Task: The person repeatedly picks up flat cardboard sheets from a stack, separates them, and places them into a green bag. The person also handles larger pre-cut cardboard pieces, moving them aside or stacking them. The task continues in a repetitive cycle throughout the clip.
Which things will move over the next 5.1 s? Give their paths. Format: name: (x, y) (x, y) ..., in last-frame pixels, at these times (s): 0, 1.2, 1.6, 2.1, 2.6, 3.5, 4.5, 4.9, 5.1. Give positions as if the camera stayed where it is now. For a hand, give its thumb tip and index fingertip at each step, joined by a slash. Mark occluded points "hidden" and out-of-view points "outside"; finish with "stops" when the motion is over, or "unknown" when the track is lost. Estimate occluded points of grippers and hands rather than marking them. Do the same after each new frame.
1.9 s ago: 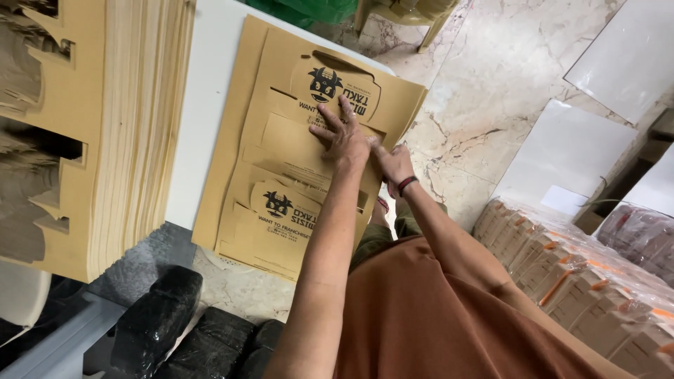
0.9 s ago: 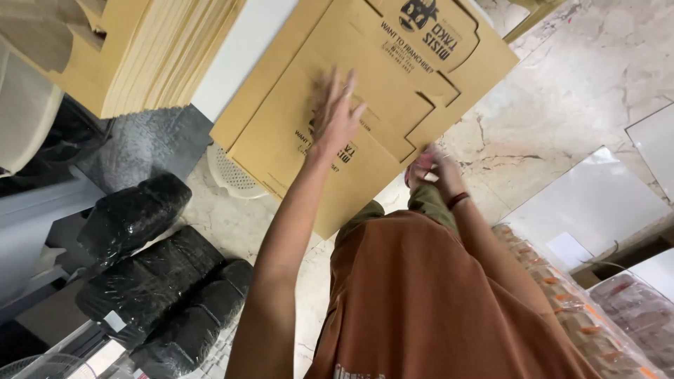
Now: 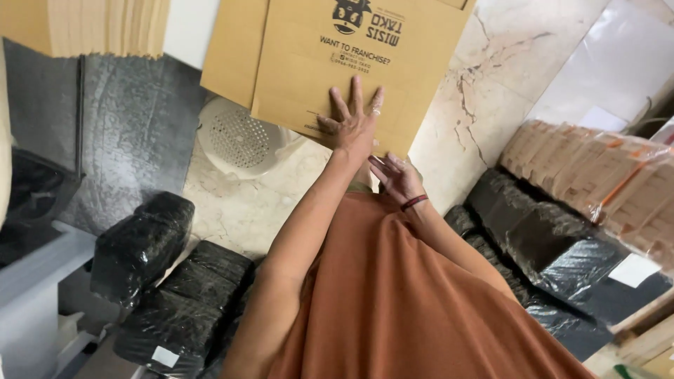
printed die-cut cardboard sheet: (363, 26) (374, 8) outside outside outside outside outside outside (399, 13)
left hand: (373, 142)/(380, 92) (372, 137)/(380, 84) (375, 125)/(381, 64) (412, 76)/(385, 13) (405, 77)/(386, 16) (403, 75)/(390, 14) (366, 56)/(383, 39) outside outside
right hand: (389, 154)/(385, 156) (403, 130)/(402, 142) (413, 111)/(402, 122) (408, 92)/(407, 106) (411, 84)/(401, 98) (409, 73)/(399, 90) (435, 29)/(437, 48) (450, 3)/(448, 7) (460, 45)/(451, 45)

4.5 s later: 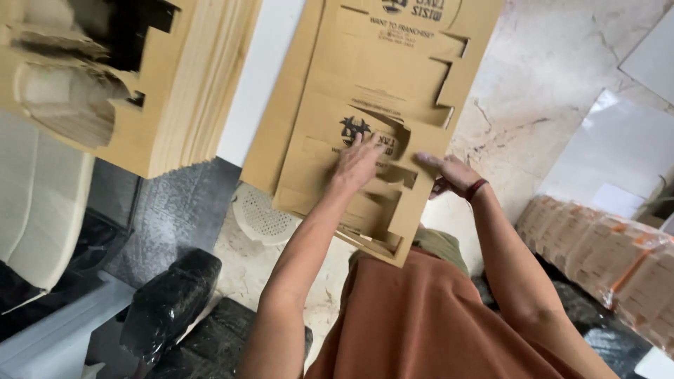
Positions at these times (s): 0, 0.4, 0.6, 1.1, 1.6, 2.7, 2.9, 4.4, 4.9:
printed die-cut cardboard sheet: (379, 103) (388, 106) (394, 129) (426, 132) (377, 168) (397, 116) (334, 133) (345, 137) (341, 131)
left hand: (367, 161)/(381, 148) (328, 99)/(302, 91) (332, 113)/(319, 106) (374, 137)/(371, 119) (311, 237)/(312, 222) (409, 231)/(412, 216) (395, 186)/(400, 190) (406, 47)/(401, 28) (397, 53)/(400, 21)
right hand: (417, 148)/(424, 156) (434, 122)/(436, 121) (446, 150)/(441, 147) (491, 159)/(485, 151) (490, 167)/(476, 152) (470, 5)/outside (310, 68)/(284, 32) (423, 10)/(425, 10) outside

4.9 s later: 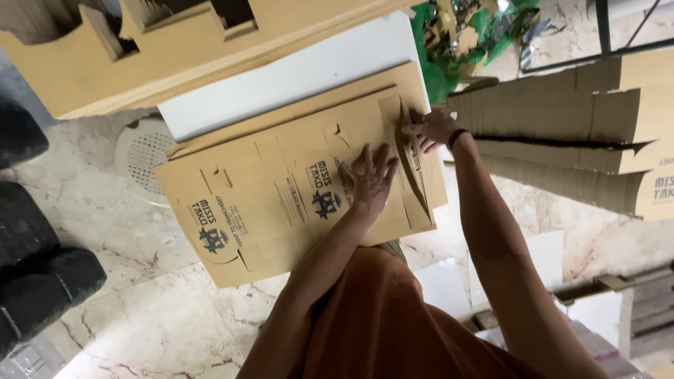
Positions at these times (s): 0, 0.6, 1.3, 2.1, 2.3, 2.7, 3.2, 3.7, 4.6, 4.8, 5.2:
printed die-cut cardboard sheet: (295, 189) (293, 189) (285, 173) (289, 169) (292, 168) (302, 177) (297, 169) (291, 165) (301, 178) (304, 184) (302, 169)
left hand: (378, 180)/(397, 161) (388, 171)/(399, 154) (414, 202)/(392, 162) (406, 195)/(390, 164) (371, 214)/(387, 181) (361, 228)/(389, 197) (366, 218)/(391, 201) (357, 205)/(375, 202) (310, 194)/(358, 187) (315, 195)/(360, 186) (339, 202)/(364, 184)
right hand: (402, 130)/(417, 123) (402, 99)/(406, 105) (436, 219)/(436, 221) (438, 228)/(437, 233) (424, 223)/(406, 234) (363, 227)/(358, 231) (368, 226)/(365, 227) (359, 220)/(364, 221) (333, 247)/(330, 243) (331, 262)/(331, 251) (376, 231)/(370, 235)

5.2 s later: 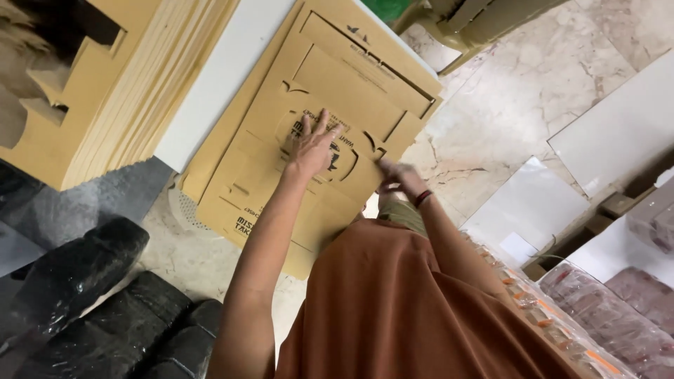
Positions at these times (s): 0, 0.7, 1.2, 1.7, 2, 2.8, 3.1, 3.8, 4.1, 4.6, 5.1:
printed die-cut cardboard sheet: (311, 153) (290, 151) (288, 151) (285, 160) (295, 149) (295, 149) (295, 149) (295, 149) (295, 149) (295, 149) (304, 154)
cut-out cardboard box blank: hidden (393, 105) (390, 88) (462, 132) (668, 172) outside outside outside outside hidden hidden
left hand: (327, 157)/(342, 127) (418, 139)/(386, 97) (394, 150)/(362, 123) (408, 135)/(363, 92) (461, 104)/(420, 44) outside outside outside outside (306, 265)/(308, 270) (277, 279)/(258, 278)
right hand: (376, 164)/(378, 173) (419, 100)/(421, 107) (417, 80)/(418, 86) (529, 118)/(524, 138) outside/(653, 113) outside outside outside outside (386, 171)/(387, 173) (351, 191)/(350, 185)

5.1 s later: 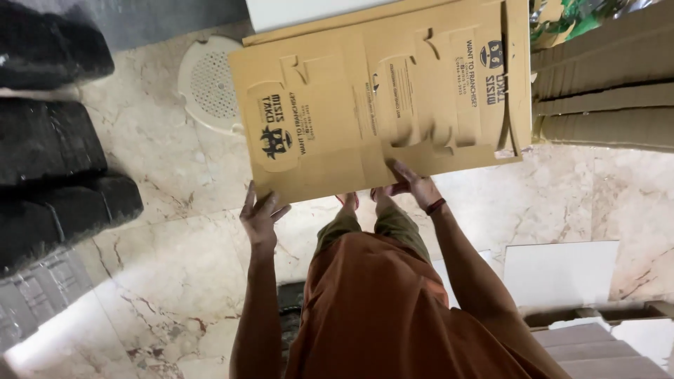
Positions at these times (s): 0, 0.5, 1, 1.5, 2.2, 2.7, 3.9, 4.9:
printed die-cut cardboard sheet: (374, 105) (398, 108) (385, 100) (384, 112) (395, 114) (389, 120) (390, 115) (387, 107)
left hand: (276, 194)/(253, 182) (386, 141)/(350, 111) (368, 146)/(359, 98) (382, 161)/(381, 115) (351, 161)/(385, 132) (349, 163)/(383, 133) (365, 164)/(385, 169) (334, 171)/(367, 148)
right hand: (397, 166)/(393, 162) (397, 167)/(401, 174) (380, 164)/(371, 179) (372, 173)/(365, 194) (368, 174)/(361, 181) (353, 180)/(357, 180) (364, 165)/(358, 186) (328, 175)/(338, 172)

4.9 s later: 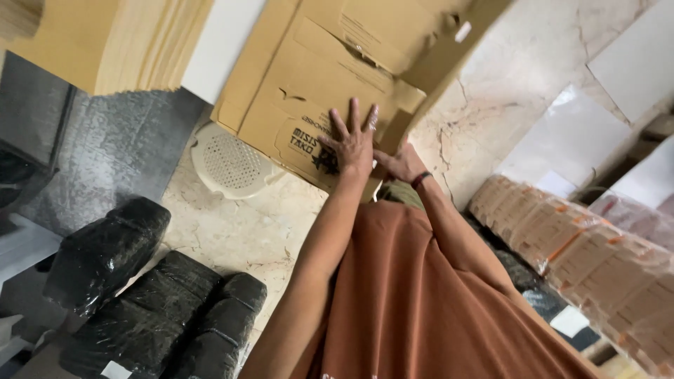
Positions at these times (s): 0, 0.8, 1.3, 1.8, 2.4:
printed die-cut cardboard sheet: (363, 63) (370, 73) (376, 77) (368, 70) (380, 54)
left hand: (367, 153)/(377, 112) (364, 151)/(378, 122) (325, 196)/(294, 201) (331, 200)/(329, 202) (319, 183)/(325, 194)
right hand: (364, 162)/(370, 152) (372, 163)/(376, 159) (375, 167)/(382, 167) (474, 25)/(479, 24) outside

